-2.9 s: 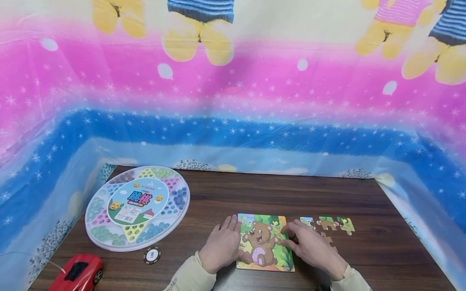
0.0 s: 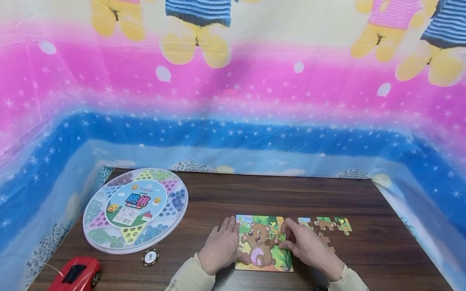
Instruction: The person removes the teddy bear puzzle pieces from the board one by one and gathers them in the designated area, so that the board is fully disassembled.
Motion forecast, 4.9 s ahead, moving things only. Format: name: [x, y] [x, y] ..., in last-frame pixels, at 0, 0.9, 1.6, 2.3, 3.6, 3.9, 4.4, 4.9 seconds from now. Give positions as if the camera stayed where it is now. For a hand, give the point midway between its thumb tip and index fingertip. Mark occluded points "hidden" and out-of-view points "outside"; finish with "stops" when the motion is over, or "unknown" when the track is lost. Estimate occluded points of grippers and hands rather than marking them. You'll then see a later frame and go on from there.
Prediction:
green puzzle piece with bear's paw: [277, 239] [295, 229] [349, 238] [356, 245] [352, 243] [353, 243] [353, 243] hidden
right hand: [274, 235] [290, 219] [343, 224] [349, 232] [346, 233] [346, 233] [348, 233] [334, 231]

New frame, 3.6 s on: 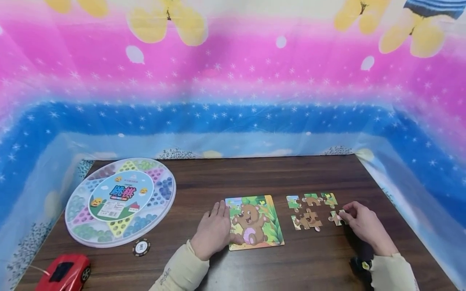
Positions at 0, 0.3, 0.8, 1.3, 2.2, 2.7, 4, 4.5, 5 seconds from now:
brown puzzle piece with bear's chest: [312, 221] [312, 221] [312, 221] [312, 221] [321, 220] hidden [319, 218] stops
right hand: [332, 209] [332, 208] [333, 209] [320, 207] [317, 213] [287, 205] [236, 227] [237, 231] [237, 231]

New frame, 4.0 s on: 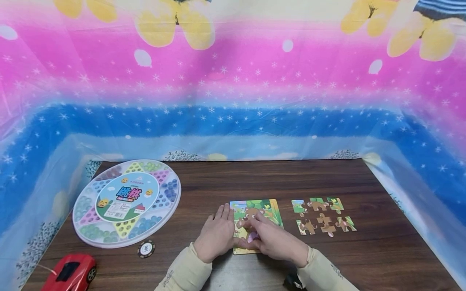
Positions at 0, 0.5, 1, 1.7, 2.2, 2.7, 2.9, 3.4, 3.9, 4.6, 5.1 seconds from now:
yellow corner puzzle piece with bear's foot: [241, 243] [240, 240] [241, 239] [242, 238] [243, 235] [265, 232] [284, 228] [314, 235] [311, 245] stops
right hand: [240, 230] [242, 234] [242, 234] [241, 234] [242, 233] [262, 226] [279, 221] [309, 227] [304, 236] stops

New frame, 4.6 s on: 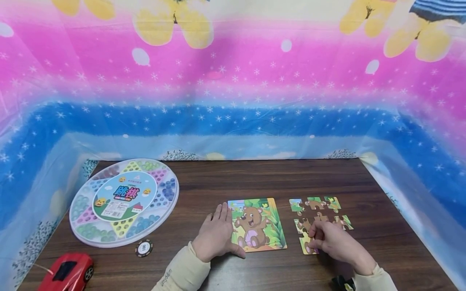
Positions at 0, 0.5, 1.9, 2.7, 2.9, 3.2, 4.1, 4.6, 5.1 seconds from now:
right hand: [301, 236] [301, 234] [256, 230] [255, 229] [255, 228] [256, 229] [259, 231] stops

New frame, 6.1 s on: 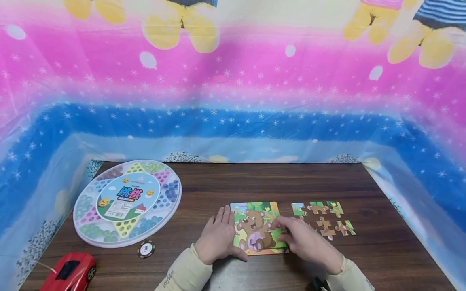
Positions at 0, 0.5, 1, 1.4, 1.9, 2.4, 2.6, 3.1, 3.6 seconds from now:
joined pair of puzzle pieces with pink belly and leaves: [268, 240] [304, 236] [336, 239] [341, 237] [346, 241] [345, 247] stops
right hand: [268, 229] [301, 223] [332, 228] [334, 225] [334, 230] [331, 237] stops

